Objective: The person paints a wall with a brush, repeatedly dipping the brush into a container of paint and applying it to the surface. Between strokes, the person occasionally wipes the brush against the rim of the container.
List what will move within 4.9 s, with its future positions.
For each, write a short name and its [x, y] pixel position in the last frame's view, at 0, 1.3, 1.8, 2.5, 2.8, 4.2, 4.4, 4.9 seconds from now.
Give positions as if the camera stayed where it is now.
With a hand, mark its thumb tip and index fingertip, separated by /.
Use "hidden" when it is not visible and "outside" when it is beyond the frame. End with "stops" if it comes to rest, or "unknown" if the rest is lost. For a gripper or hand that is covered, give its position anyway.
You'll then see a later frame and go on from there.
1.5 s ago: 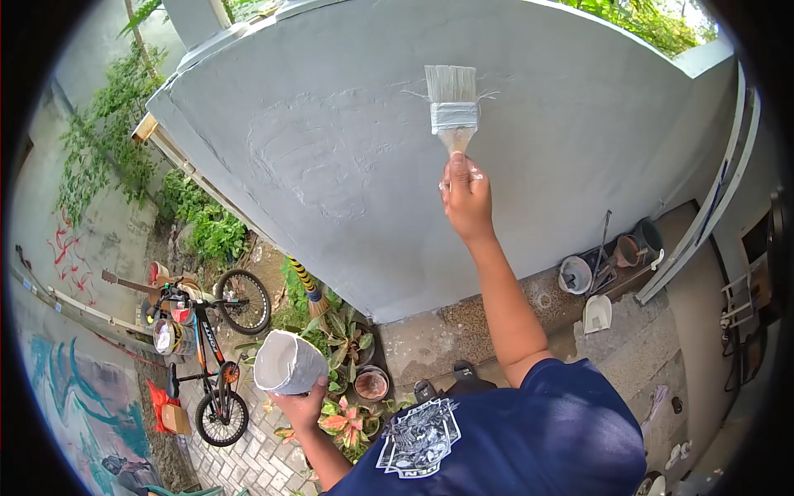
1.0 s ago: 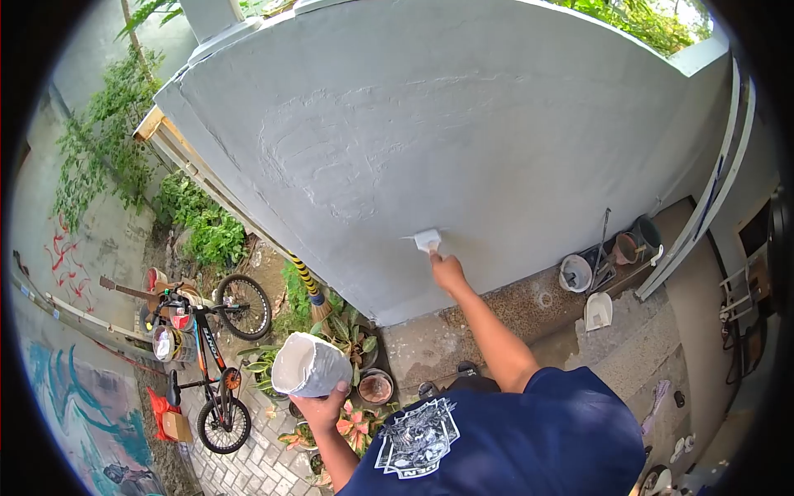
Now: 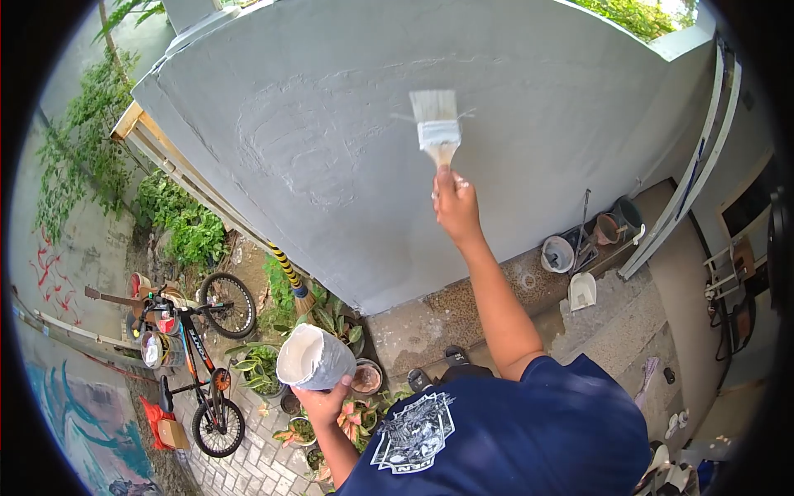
paintbrush with orange-tipped handle: [439, 136] [560, 347] [630, 360] [650, 395] [718, 392] [723, 409] stops
paint-covered plastic container: [314, 360] [553, 327] [635, 348] [666, 368] [677, 359] [693, 394] stops
left hand: [348, 377]/[302, 348] [557, 362]/[546, 306] [634, 379]/[632, 336] [657, 398]/[668, 361] [663, 390]/[683, 346] [675, 417]/[707, 375] [678, 417]/[709, 376] [681, 417]/[712, 375]
right hand: [444, 163]/[441, 195] [552, 359]/[545, 360] [627, 380]/[625, 376] [670, 406]/[663, 401] [728, 420]/[724, 415] [703, 443]/[720, 424] [697, 444]/[713, 426] [700, 451]/[709, 445]

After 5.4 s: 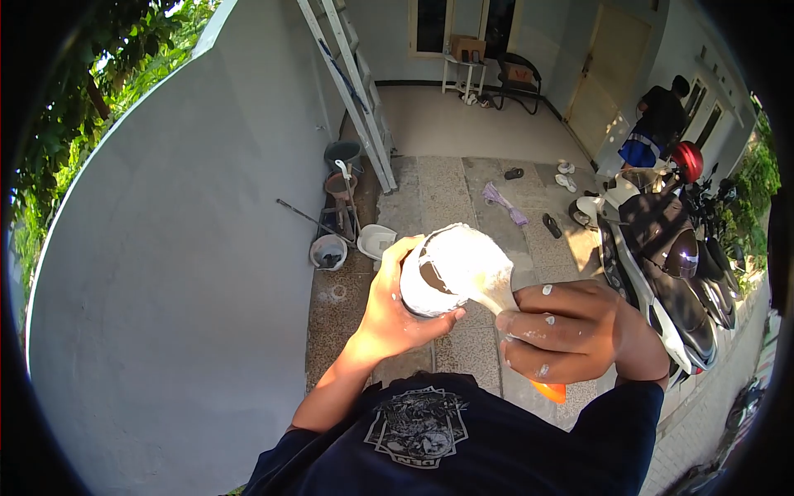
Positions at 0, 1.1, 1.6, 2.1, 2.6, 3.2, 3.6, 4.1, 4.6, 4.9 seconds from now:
paintbrush with orange-tipped handle: [481, 270] [374, 254] [274, 356] [219, 398] [160, 406] [163, 403] [195, 406] [173, 400] [124, 399] [196, 402]
paint-covered plastic container: [435, 275] [256, 366] outside outside outside outside stops
left hand: [459, 312]/[426, 240] [287, 369]/[234, 364] outside outside outside outside stops
right hand: [515, 340]/[521, 347] [433, 261]/[417, 262] [313, 337]/[302, 346] [249, 405]/[241, 400] [177, 411]/[170, 400] [178, 409]/[173, 397] [202, 405]/[199, 394] [184, 400]/[181, 390] [136, 402]/[131, 388] [204, 401]/[201, 391]

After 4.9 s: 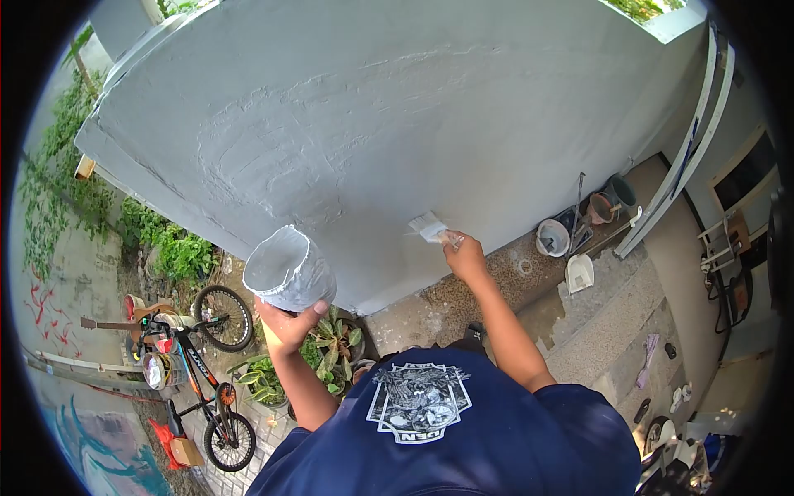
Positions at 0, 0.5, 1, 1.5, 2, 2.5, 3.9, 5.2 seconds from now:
paintbrush with orange-tipped handle: [433, 231] [428, 199] [430, 200] [421, 227] [433, 176] [425, 221] [439, 271] [433, 244]
paint-covered plastic container: [289, 270] [289, 281] [298, 290] [295, 290] [291, 286] [288, 278] [287, 291] [309, 296]
left hand: [323, 305]/[288, 259] [323, 312]/[282, 263] [334, 323]/[293, 274] [328, 324]/[286, 273] [324, 321]/[282, 271] [320, 313]/[282, 265] [320, 325]/[273, 272] [342, 335]/[299, 277]
right hand: [448, 242]/[450, 230] [434, 222]/[438, 205] [447, 215]/[452, 202] [426, 244]/[429, 252] [445, 208]/[440, 222] [433, 238]/[431, 249] [441, 275]/[448, 283] [438, 252]/[442, 268]

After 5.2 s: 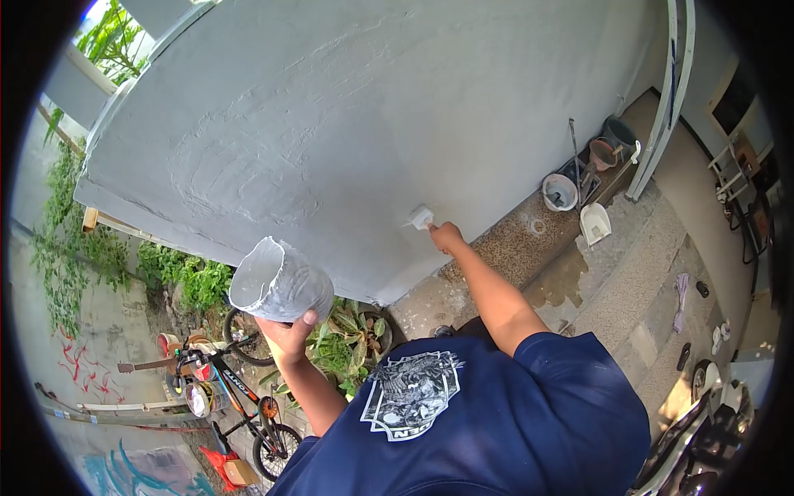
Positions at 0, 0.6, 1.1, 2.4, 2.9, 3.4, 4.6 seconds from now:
paintbrush with orange-tipped handle: [423, 218] [383, 166] [430, 247] [410, 216] [354, 97] [419, 228] [447, 237]
paint-covered plastic container: [280, 283] [275, 259] [277, 262] [278, 266] [275, 255] [265, 266] [274, 266]
left hand: [311, 312]/[273, 269] [299, 290]/[266, 249] [302, 290]/[266, 250] [307, 297]/[268, 257] [301, 286]/[267, 246] [293, 296]/[264, 258] [300, 300]/[271, 256]
right hand: [429, 225]/[437, 241] [393, 181]/[397, 202] [428, 244]/[436, 262] [415, 225]/[428, 236] [371, 119]/[387, 146] [425, 234]/[431, 253] [443, 236]/[453, 251]

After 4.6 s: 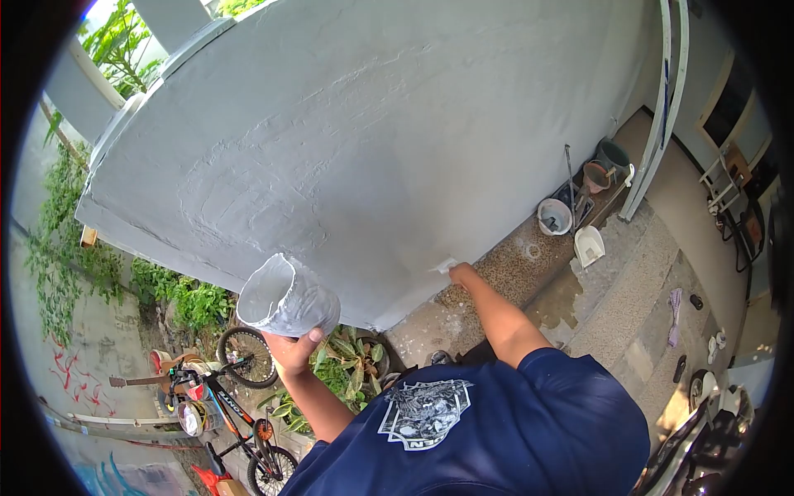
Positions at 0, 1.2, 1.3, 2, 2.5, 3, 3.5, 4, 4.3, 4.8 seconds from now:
paintbrush with orange-tipped handle: [448, 265] [411, 254] [408, 244] [415, 255] [394, 235] [400, 251] [406, 249] [405, 226] [432, 276] [364, 242]
paint-covered plastic container: [288, 298] [263, 338] [263, 330] [264, 311] [259, 317] [264, 303] [270, 304] [289, 295] [292, 298] [309, 290]
left hand: [317, 332]/[283, 286] [291, 363]/[248, 332] [290, 353]/[248, 320] [287, 338]/[253, 304] [283, 347]/[243, 304] [287, 338]/[251, 292] [299, 341]/[257, 281] [315, 335]/[278, 261] [320, 334]/[279, 260] [319, 345]/[291, 248]
right hand: [444, 264]/[453, 279] [419, 260]/[430, 270] [419, 250]/[427, 263] [425, 264]/[432, 271] [404, 253]/[409, 265] [411, 262]/[414, 272] [412, 257]/[419, 270] [411, 242]/[410, 249] [428, 276]/[432, 289] [388, 253]/[391, 269]

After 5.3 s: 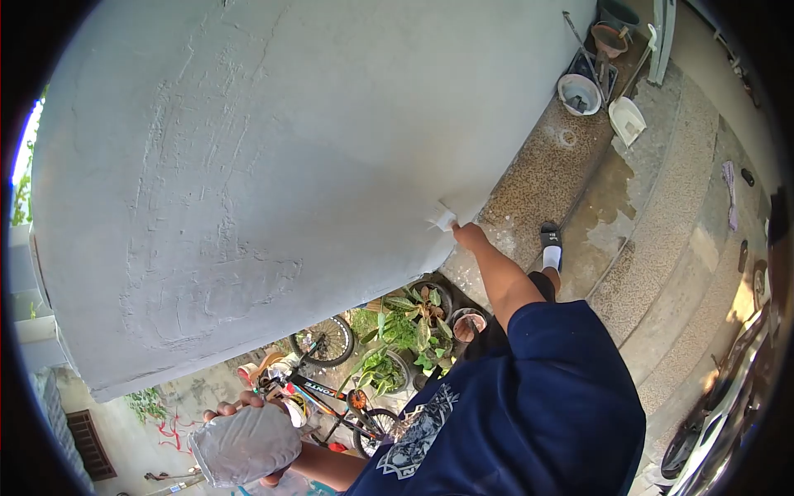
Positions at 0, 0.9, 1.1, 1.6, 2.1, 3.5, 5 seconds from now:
paintbrush with orange-tipped handle: [445, 219] [407, 213] [451, 212] [381, 226] [415, 214] [461, 211] [390, 207]
paint-covered plastic container: [246, 445] [247, 415] [251, 406] [259, 406] [266, 392] [291, 403] [283, 435]
left hand: [277, 485]/[209, 412] [268, 449]/[214, 383] [274, 438]/[223, 379] [283, 444]/[228, 368] [291, 429]/[235, 358] [320, 434]/[260, 373] [315, 466]/[255, 403]
right hand: [452, 222]/[462, 234] [419, 218]/[425, 221] [457, 215]/[468, 227] [397, 239]/[408, 249] [425, 221]/[435, 228] [463, 212]/[472, 226] [408, 214]/[424, 228]

